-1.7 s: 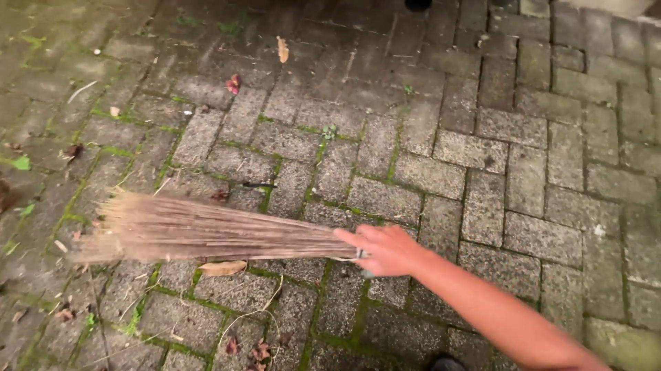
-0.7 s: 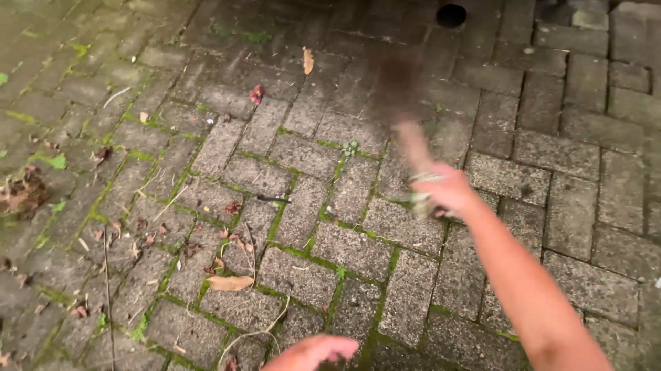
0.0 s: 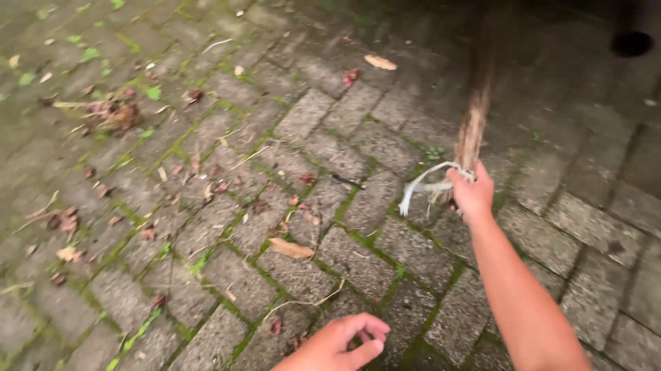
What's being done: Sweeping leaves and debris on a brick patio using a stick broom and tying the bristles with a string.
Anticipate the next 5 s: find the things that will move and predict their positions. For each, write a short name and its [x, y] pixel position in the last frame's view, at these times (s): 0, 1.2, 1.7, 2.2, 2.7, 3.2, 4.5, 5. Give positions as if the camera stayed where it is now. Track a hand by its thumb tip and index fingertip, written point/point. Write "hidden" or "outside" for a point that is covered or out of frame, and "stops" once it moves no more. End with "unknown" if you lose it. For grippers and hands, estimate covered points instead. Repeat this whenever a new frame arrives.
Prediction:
stick broom tied with string: [477, 108] [449, 232] [385, 176] [536, 207] [420, 155] [471, 205] [483, 158] [434, 166]
wavy tan dry leaf: [380, 63] [380, 63] [380, 63] [380, 63] [380, 63] [380, 63] [380, 63] [380, 134]
left hand: [381, 340]/[389, 335] outside outside outside outside unknown
right hand: [451, 171]/[460, 163] [442, 325]/[447, 292] [453, 314]/[465, 274] [518, 293]/[529, 272] [499, 284]/[504, 280] [487, 300]/[482, 275] [508, 283]/[512, 261] [465, 248]/[461, 215]

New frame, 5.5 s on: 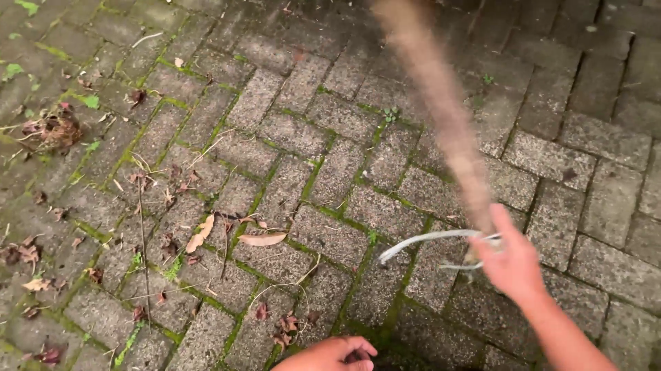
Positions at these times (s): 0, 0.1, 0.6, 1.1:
stick broom tied with string: [446, 118] [531, 143] [313, 211] [455, 126]
left hand: [373, 361]/[376, 358] [371, 358]/[375, 357] outside/[383, 364] outside/[374, 362]
right hand: [472, 240]/[491, 206] [505, 234]/[536, 215] [390, 305]/[389, 259] [418, 192]/[447, 166]

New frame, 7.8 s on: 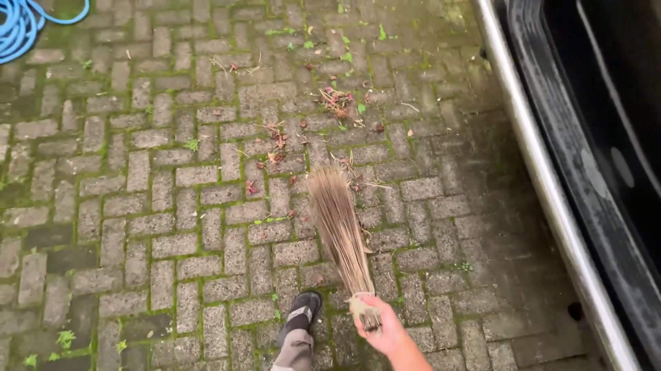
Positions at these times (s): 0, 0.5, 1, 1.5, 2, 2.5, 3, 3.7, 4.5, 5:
stick broom tied with string: [342, 242] [299, 291] [251, 346] [307, 299] [393, 96] outside [324, 187] outside outside outside

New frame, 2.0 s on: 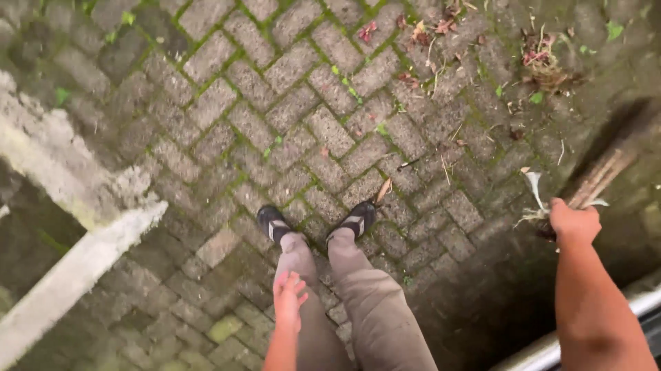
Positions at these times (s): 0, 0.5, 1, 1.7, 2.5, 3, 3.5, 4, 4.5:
stick broom tied with string: [601, 167] [247, 263] [431, 148] [144, 289] [179, 216] [152, 190] [380, 86] [150, 148] [486, 75]
left hand: [295, 272]/[290, 270] [272, 291]/[265, 286] [255, 299]/[252, 292] [190, 327]/[190, 322] [182, 334]/[181, 328] [171, 329]/[169, 326] [198, 263]/[197, 256] [210, 250]/[210, 246] [220, 212]/[226, 211]
right hand: [552, 202]/[570, 210] [301, 292]/[307, 275] [446, 192]/[476, 187] [187, 299]/[202, 282] [214, 265]/[227, 257] [183, 220]/[205, 218] [366, 152]/[391, 161] [212, 169]/[224, 156] [454, 114]/[472, 138]

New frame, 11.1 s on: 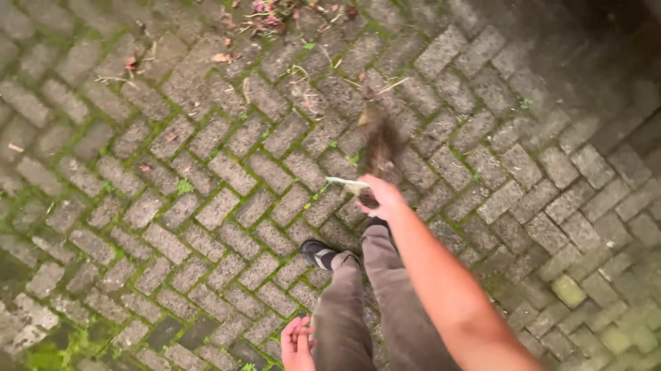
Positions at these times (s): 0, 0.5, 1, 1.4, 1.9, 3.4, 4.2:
stick broom tied with string: [378, 155] [482, 212] [477, 168] [404, 125] [557, 243] [402, 157] [281, 114]
left hand: [303, 329]/[298, 320] [343, 305]/[338, 297] [362, 297]/[357, 289] [369, 287]/[363, 280] [360, 290]/[358, 284] [373, 247]/[371, 244] [345, 166]/[341, 155]
right hand: [361, 182]/[361, 185] [480, 284]/[496, 277] [447, 189]/[453, 193] [455, 213]/[461, 188] [524, 240]/[529, 257] [436, 218]/[427, 217] [402, 212]/[402, 195]

